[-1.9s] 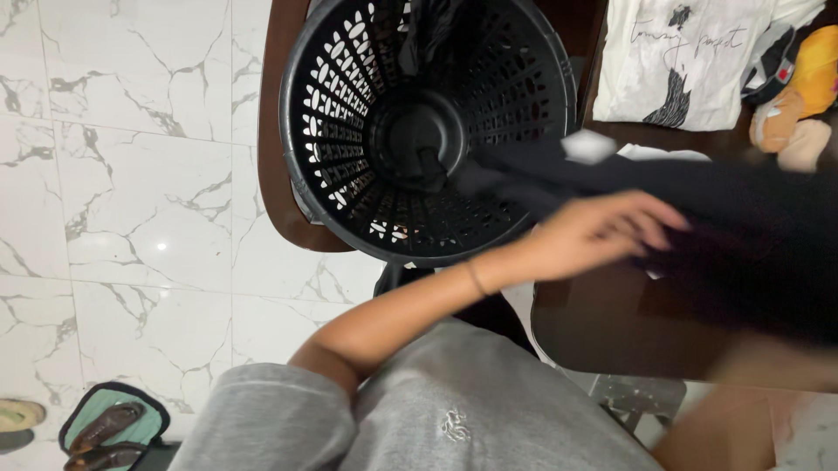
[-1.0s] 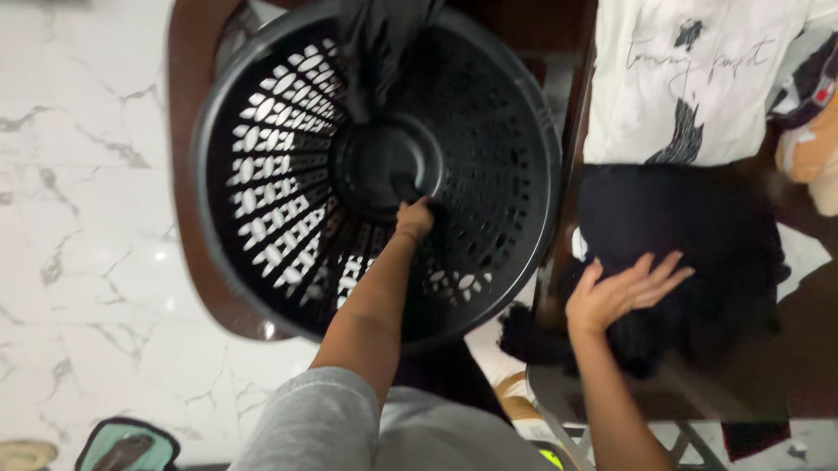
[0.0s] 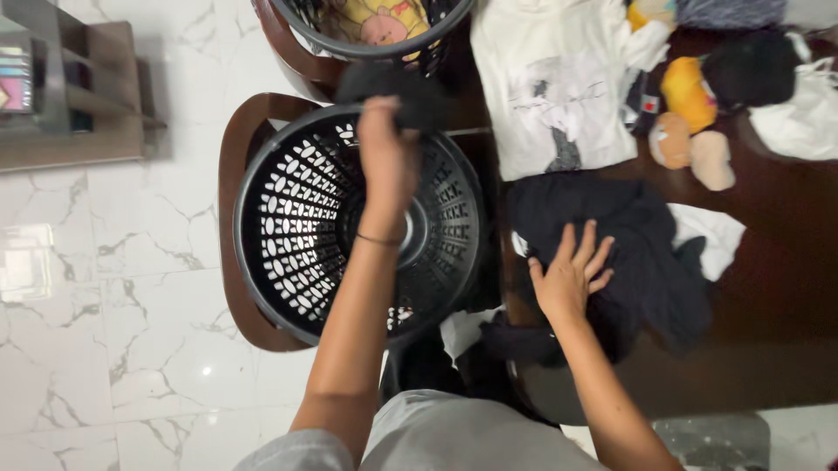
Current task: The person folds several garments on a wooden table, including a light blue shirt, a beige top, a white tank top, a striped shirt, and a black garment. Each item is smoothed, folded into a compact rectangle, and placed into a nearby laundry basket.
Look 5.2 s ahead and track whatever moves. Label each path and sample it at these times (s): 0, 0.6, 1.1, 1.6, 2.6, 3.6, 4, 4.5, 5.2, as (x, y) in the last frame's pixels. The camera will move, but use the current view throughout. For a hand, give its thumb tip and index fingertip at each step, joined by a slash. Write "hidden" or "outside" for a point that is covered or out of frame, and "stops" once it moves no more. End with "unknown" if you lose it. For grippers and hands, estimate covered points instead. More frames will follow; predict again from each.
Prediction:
black garment: (393, 94) (571, 216) (577, 223) (598, 227) (350, 314) outside (363, 437) outside (367, 432)
left hand: (407, 133)/(405, 107) (537, 285)/(503, 231) (597, 317)/(625, 291) (507, 241)/(498, 223) (179, 430)/(221, 387) outside/(287, 454) (286, 445)/(308, 432) outside outside
right hand: (533, 266)/(569, 230) (797, 233)/(776, 180) (621, 279)/(629, 247) (633, 237)/(635, 247) (428, 351)/(409, 287) (340, 447)/(334, 441) (382, 399)/(375, 410) (391, 352)/(389, 369) (410, 333)/(411, 321)

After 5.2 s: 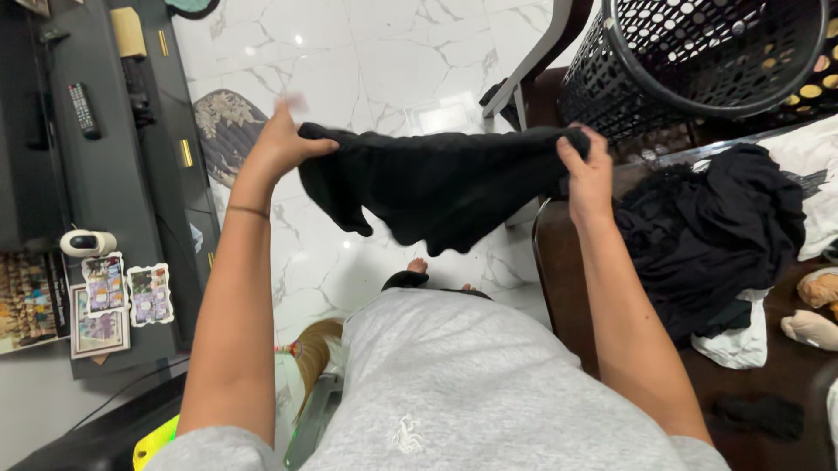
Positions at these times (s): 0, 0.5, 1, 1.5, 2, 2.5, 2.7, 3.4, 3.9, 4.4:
black garment: (439, 181) (434, 162) (440, 203) (428, 195) (445, 147) (451, 124) (494, 112) (514, 117) (479, 148) (461, 187)
left hand: (332, 154)/(316, 134) (353, 76)/(364, 88) (481, 157)/(473, 162) (388, 159)/(378, 145) (399, 110)/(403, 95) (417, 54)/(394, 16) (439, 208)/(430, 170) (418, 155)/(397, 123) (412, 142)/(392, 102) (434, 160)/(441, 136)
right hand: (563, 141)/(571, 131) (519, 176)/(522, 155) (474, 188)/(476, 150) (483, 184)/(470, 178) (484, 145)/(481, 115) (489, 80)/(479, 70) (563, 59)/(532, 56) (600, 62)/(536, 60) (519, 103)/(509, 87) (503, 148)/(481, 107)

